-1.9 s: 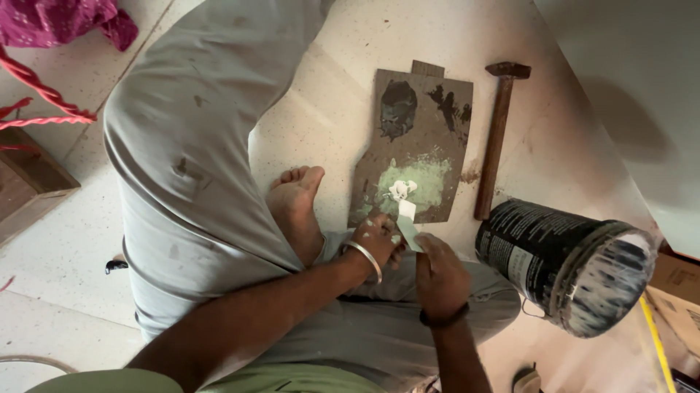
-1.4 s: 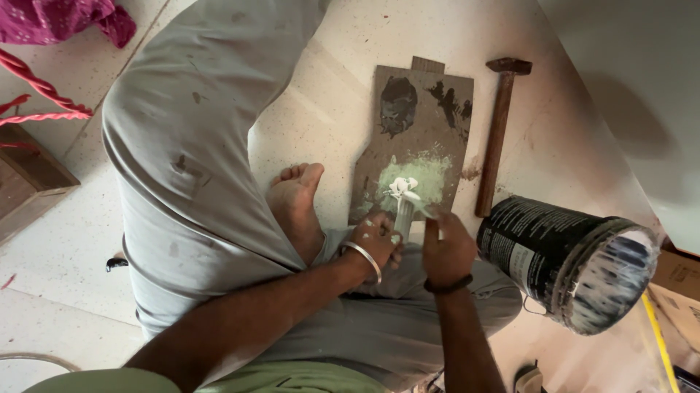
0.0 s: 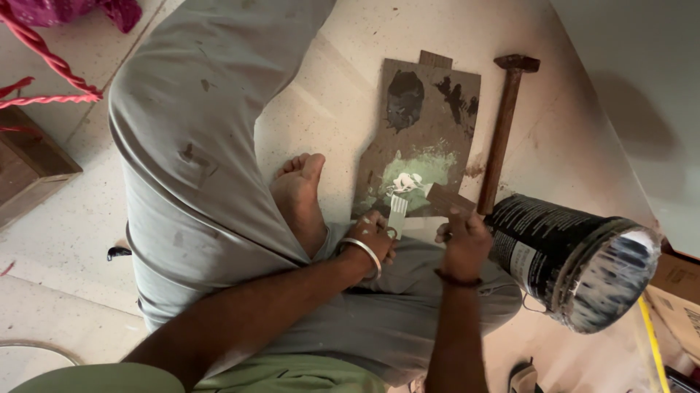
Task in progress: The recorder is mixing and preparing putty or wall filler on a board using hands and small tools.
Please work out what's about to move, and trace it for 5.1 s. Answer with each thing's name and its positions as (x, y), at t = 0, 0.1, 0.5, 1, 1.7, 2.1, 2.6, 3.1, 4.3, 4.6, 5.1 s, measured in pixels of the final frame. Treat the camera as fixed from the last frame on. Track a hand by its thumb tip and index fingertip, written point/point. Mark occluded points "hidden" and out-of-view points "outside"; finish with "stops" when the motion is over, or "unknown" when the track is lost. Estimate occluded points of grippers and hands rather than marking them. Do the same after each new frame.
small grey laminate scraper strip: (397, 216) (398, 216) (397, 216) (397, 219) (398, 220) (397, 220) (400, 218) (397, 220) (395, 215) (375, 203) (365, 186)
longer grey-brown laminate scraper strip: (448, 201) (450, 203) (444, 207) (443, 209) (450, 212) (454, 212) (447, 206) (441, 206) (458, 233) (471, 242) (432, 237)
left hand: (395, 229)/(390, 231) (395, 230)/(390, 231) (389, 235)/(387, 232) (391, 242)/(387, 235) (390, 242)/(387, 236) (392, 241)/(388, 234) (394, 238)/(390, 234) (398, 241)/(390, 235) (380, 234)/(382, 229) (367, 219)/(365, 218) (355, 203)/(352, 200)
right hand: (455, 211)/(449, 214) (456, 212)/(451, 221) (450, 216)/(451, 212) (447, 220)/(447, 220) (461, 227)/(458, 226) (469, 231)/(468, 231) (452, 220)/(451, 224) (438, 217)/(441, 217) (460, 239)/(464, 233) (468, 260)/(470, 252) (425, 244)/(429, 233)

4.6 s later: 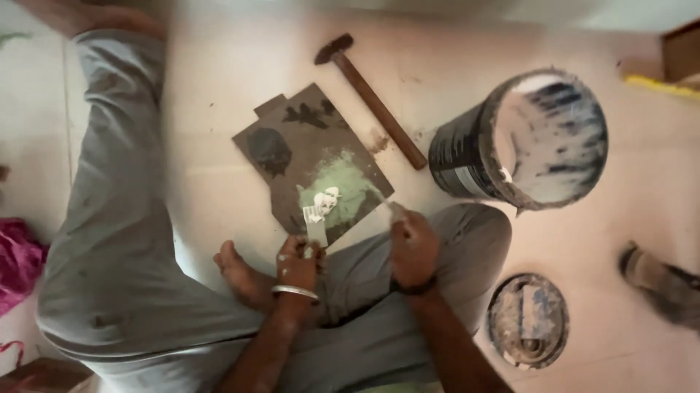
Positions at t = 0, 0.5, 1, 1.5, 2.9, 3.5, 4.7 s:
small grey laminate scraper strip: (315, 227) (298, 221) (288, 209) (284, 201) (290, 195) (298, 197) (298, 190)
longer grey-brown laminate scraper strip: (386, 203) (366, 220) (359, 201) (352, 189) (330, 190) (340, 214) (330, 199)
left hand: (318, 243)/(316, 244) (299, 239)/(297, 238) (284, 218)/(277, 214) (280, 203)/(277, 204) (294, 204)/(291, 196) (294, 200)/(292, 196) (299, 207)/(300, 194)
right hand: (394, 219)/(395, 210) (363, 231)/(363, 219) (365, 207)/(369, 188) (353, 187)/(352, 189) (331, 201)/(326, 193) (341, 214)/(342, 216) (334, 211)/(326, 196)

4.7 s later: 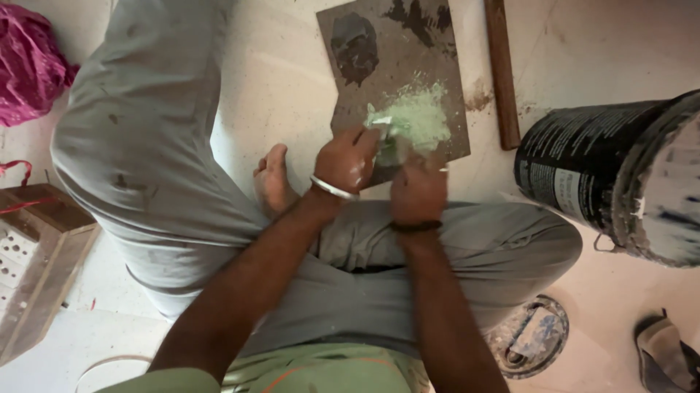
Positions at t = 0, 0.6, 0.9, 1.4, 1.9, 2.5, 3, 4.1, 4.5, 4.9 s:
small grey laminate scraper strip: (377, 128) (365, 128) (359, 128) (373, 132) (381, 130) (364, 129) (368, 125) (371, 114) (380, 110) (394, 151)
longer grey-brown laminate scraper strip: (407, 152) (417, 136) (393, 142) (399, 156) (416, 167) (410, 147) (407, 162) (397, 139) (414, 154) (413, 160)
left hand: (370, 148)/(377, 134) (360, 132)/(360, 128) (356, 134)/(353, 134) (366, 149)/(367, 138) (374, 142)/(375, 132) (362, 136)/(363, 129) (363, 125)/(362, 119) (367, 118)/(372, 111) (368, 105)/(365, 105) (372, 169)/(391, 141)
right hand: (405, 167)/(403, 146) (415, 145)/(411, 125) (400, 155)/(392, 134) (402, 173)/(397, 147) (417, 171)/(412, 175) (411, 164)/(415, 150) (410, 183)/(409, 161) (415, 149)/(396, 135) (429, 162)/(410, 149) (418, 167)/(413, 165)

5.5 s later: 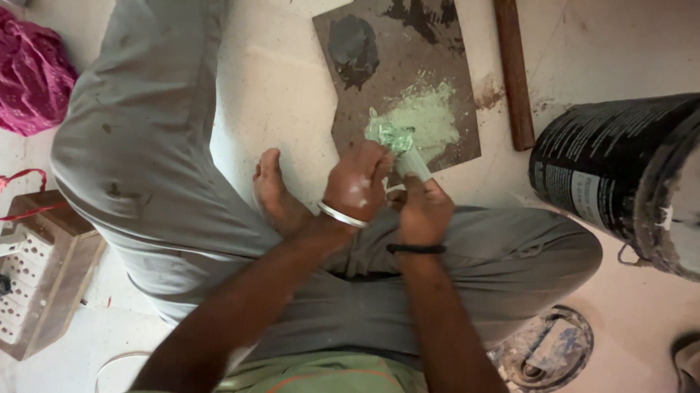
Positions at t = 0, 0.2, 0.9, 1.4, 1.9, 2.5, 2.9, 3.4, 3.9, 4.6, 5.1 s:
small grey laminate scraper strip: (388, 151) (388, 142) (393, 150) (365, 137) (368, 124) (380, 134) (381, 139) (376, 134) (380, 113) (363, 132) (363, 128)
longer grey-brown laminate scraper strip: (412, 165) (409, 163) (410, 160) (417, 160) (419, 173) (398, 151) (403, 169) (412, 157) (441, 172) (409, 159) (387, 151)
left hand: (387, 156)/(384, 154) (382, 153)/(382, 149) (389, 164)/(391, 153) (362, 140)/(357, 125) (364, 120)/(364, 113) (372, 127)/(376, 125) (369, 123)/(376, 120) (370, 113)/(368, 111) (366, 101)/(369, 96) (342, 134)/(348, 119) (347, 130)/(355, 105)
right hand: (411, 174)/(403, 179) (409, 173)/(400, 186) (407, 175)/(402, 191) (428, 177)/(430, 155) (434, 200)/(428, 170) (423, 162)/(406, 148) (429, 182)/(411, 164) (435, 168)/(416, 150) (447, 182)/(429, 167) (422, 179)/(416, 154) (418, 162)/(397, 144)

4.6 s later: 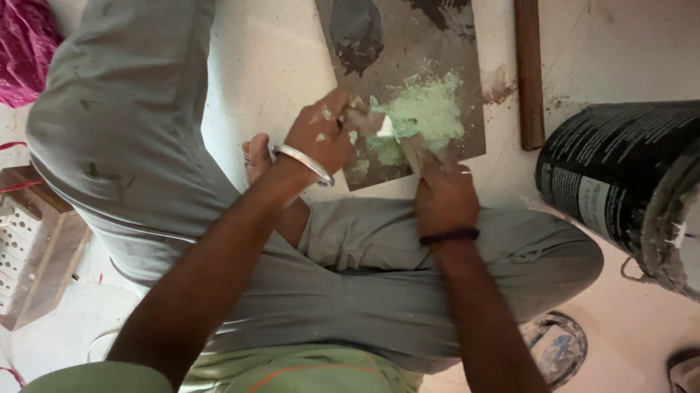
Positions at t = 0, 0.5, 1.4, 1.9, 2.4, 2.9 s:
small grey laminate scraper strip: (372, 122) (372, 118) (375, 124) (373, 98) (359, 88) (363, 101)
longer grey-brown laminate scraper strip: (418, 154) (397, 146) (402, 147) (418, 146) (443, 156) (414, 162)
left hand: (350, 123)/(357, 108) (355, 119)/(366, 93) (357, 118)/(371, 97) (340, 106)/(352, 84) (335, 121)/(347, 83) (346, 137)/(356, 101)
right hand: (430, 176)/(426, 149) (429, 159)/(408, 139) (433, 158)/(412, 144) (416, 172)/(417, 145) (448, 163)/(447, 164) (417, 169)/(417, 172)

